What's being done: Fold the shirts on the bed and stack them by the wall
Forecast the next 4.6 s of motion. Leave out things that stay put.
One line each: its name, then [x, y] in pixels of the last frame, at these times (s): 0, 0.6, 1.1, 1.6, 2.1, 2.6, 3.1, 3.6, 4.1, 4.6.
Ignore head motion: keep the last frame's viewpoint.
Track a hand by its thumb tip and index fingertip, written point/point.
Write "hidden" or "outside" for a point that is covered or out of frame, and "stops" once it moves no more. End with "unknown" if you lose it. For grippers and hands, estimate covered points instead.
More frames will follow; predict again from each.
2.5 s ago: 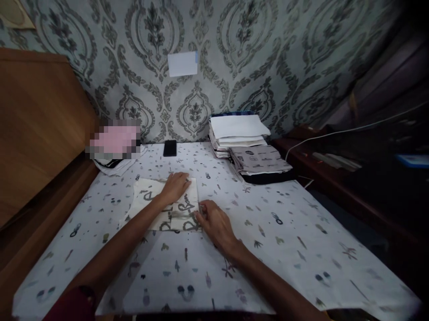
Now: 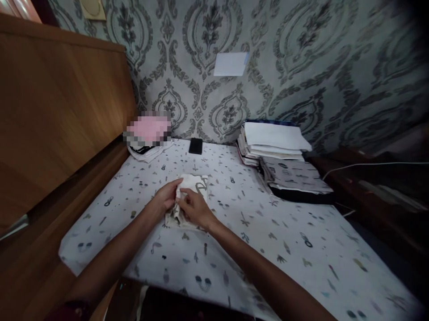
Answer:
left hand: [186, 180]/[192, 181] [183, 189]/[183, 181] [184, 174]/[181, 172] [178, 179]/[179, 178] [178, 179]/[180, 177] [177, 180]/[176, 171] [177, 175]/[175, 178] [178, 172]/[178, 176] [168, 221]/[170, 218] [182, 229]/[182, 226]
right hand: [177, 198]/[176, 190] [180, 218]/[176, 209] [185, 196]/[184, 187] [188, 193]/[189, 179] [198, 180]/[202, 181] [186, 184]/[180, 184] [174, 199]/[173, 193] [172, 208]/[167, 200] [178, 190]/[176, 181] [188, 186]/[183, 180]

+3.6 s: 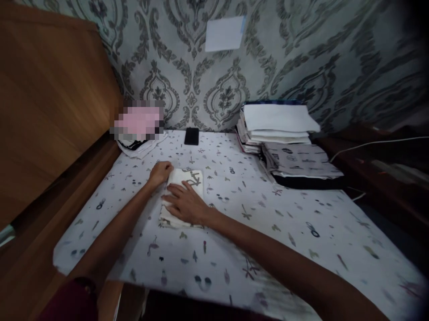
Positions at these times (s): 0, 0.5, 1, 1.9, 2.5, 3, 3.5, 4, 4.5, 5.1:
cream shirt with grey lettering: [182, 196] [182, 200] [186, 206] [196, 202] [194, 202] [191, 209] [225, 199] outside [380, 147] [345, 148]
left hand: [172, 166]/[172, 171] [161, 223]/[164, 219] [177, 231]/[178, 227] [188, 196]/[191, 194] [198, 175]/[200, 169] [193, 178]/[190, 174] [193, 170]/[187, 165] [284, 155]/[277, 140] [291, 152]/[286, 141] [255, 163]/[251, 152]
right hand: [167, 207]/[162, 198] [172, 187]/[171, 177] [183, 182]/[178, 175] [170, 212]/[165, 195] [159, 269]/[150, 236] [189, 222]/[197, 207] [225, 201]/[213, 192] [337, 163]/[334, 155] [341, 160]/[334, 154] [281, 152]/[287, 144]

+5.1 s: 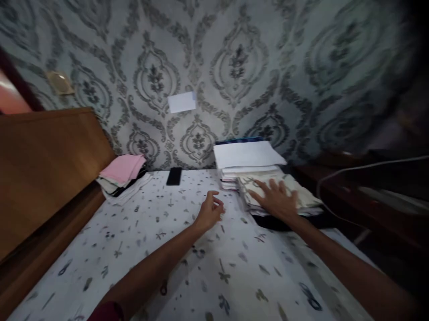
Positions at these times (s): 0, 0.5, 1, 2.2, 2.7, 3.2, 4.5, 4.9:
pink polo shirt: [123, 169] [125, 166] [123, 157] [197, 285] [204, 297] [170, 223] [182, 163] [168, 229]
left hand: [223, 204]/[218, 193] [125, 180]/[128, 175] [104, 150]/[106, 151] [76, 211]/[75, 205] outside [111, 213]/[117, 224] [99, 139]/[103, 137] [115, 213]/[113, 215]

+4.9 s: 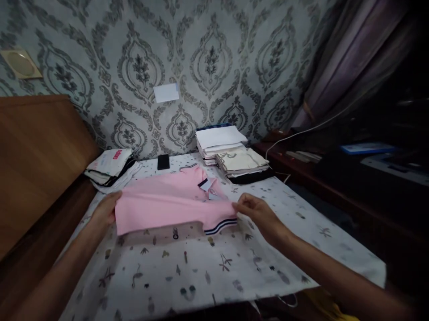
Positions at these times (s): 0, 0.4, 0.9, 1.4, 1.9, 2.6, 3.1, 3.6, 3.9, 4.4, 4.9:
pink polo shirt: [171, 202] [174, 208] [174, 221] [172, 223] [171, 226] [177, 229] [177, 229] [176, 227] stops
left hand: [126, 191]/[124, 193] [136, 224]/[131, 217] [120, 239]/[119, 229] [125, 254]/[121, 235] [123, 236]/[119, 229] [203, 211]/[204, 197] [164, 181]/[166, 178] [153, 177]/[151, 181] [156, 177]/[157, 177] [173, 174]/[172, 176] [149, 179]/[146, 181]
right hand: [230, 201]/[242, 207] [220, 236]/[222, 222] [235, 248]/[237, 238] [233, 265]/[230, 250] [238, 234]/[235, 234] [233, 190]/[233, 191] [198, 171]/[199, 170] [203, 164]/[203, 166] stops

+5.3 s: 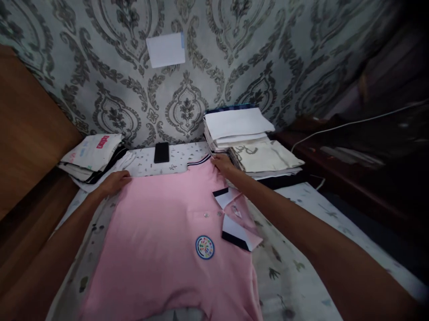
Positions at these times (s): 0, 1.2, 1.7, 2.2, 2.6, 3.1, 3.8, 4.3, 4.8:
pink polo shirt: [172, 237] [168, 249] [170, 248] [177, 244] [180, 246] [178, 245] [171, 246] [171, 248] [170, 250]
left hand: [132, 178]/[129, 181] [131, 197]/[133, 194] [123, 197]/[125, 192] [134, 203]/[136, 192] [169, 228]/[176, 217] [162, 219]/[159, 205] [137, 203]/[132, 189] [112, 260]/[122, 230] unknown
right hand: [211, 160]/[214, 162] [224, 182]/[229, 187] [232, 182]/[229, 178] [200, 210]/[194, 198] [184, 213]/[180, 205] [193, 208]/[178, 203] [210, 193]/[208, 188] [260, 268]/[240, 251] outside

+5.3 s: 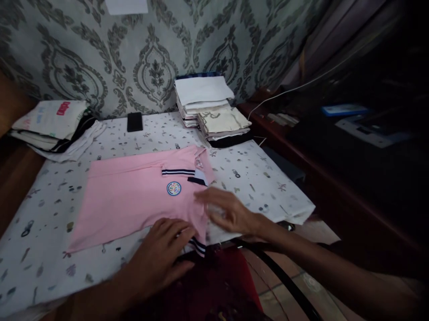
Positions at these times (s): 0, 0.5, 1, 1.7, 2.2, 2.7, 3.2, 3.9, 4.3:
pink polo shirt: [144, 195] [146, 196] [149, 197] [147, 195] [151, 193] [148, 193] [147, 182] stops
left hand: [186, 257]/[197, 231] [203, 205]/[205, 203] [198, 206]/[208, 200] [193, 210]/[211, 201] [135, 232]/[146, 219] [72, 248]/[82, 241] [81, 202]/[81, 203] [178, 190]/[177, 188] [167, 172]/[156, 177]
right hand: [206, 209]/[194, 200] [204, 182]/[201, 175] [210, 177]/[216, 173] [211, 188]/[204, 187] [223, 238]/[206, 229] [208, 219]/[203, 223] [189, 164]/[194, 166] [205, 188]/[207, 185] [210, 189]/[213, 195]

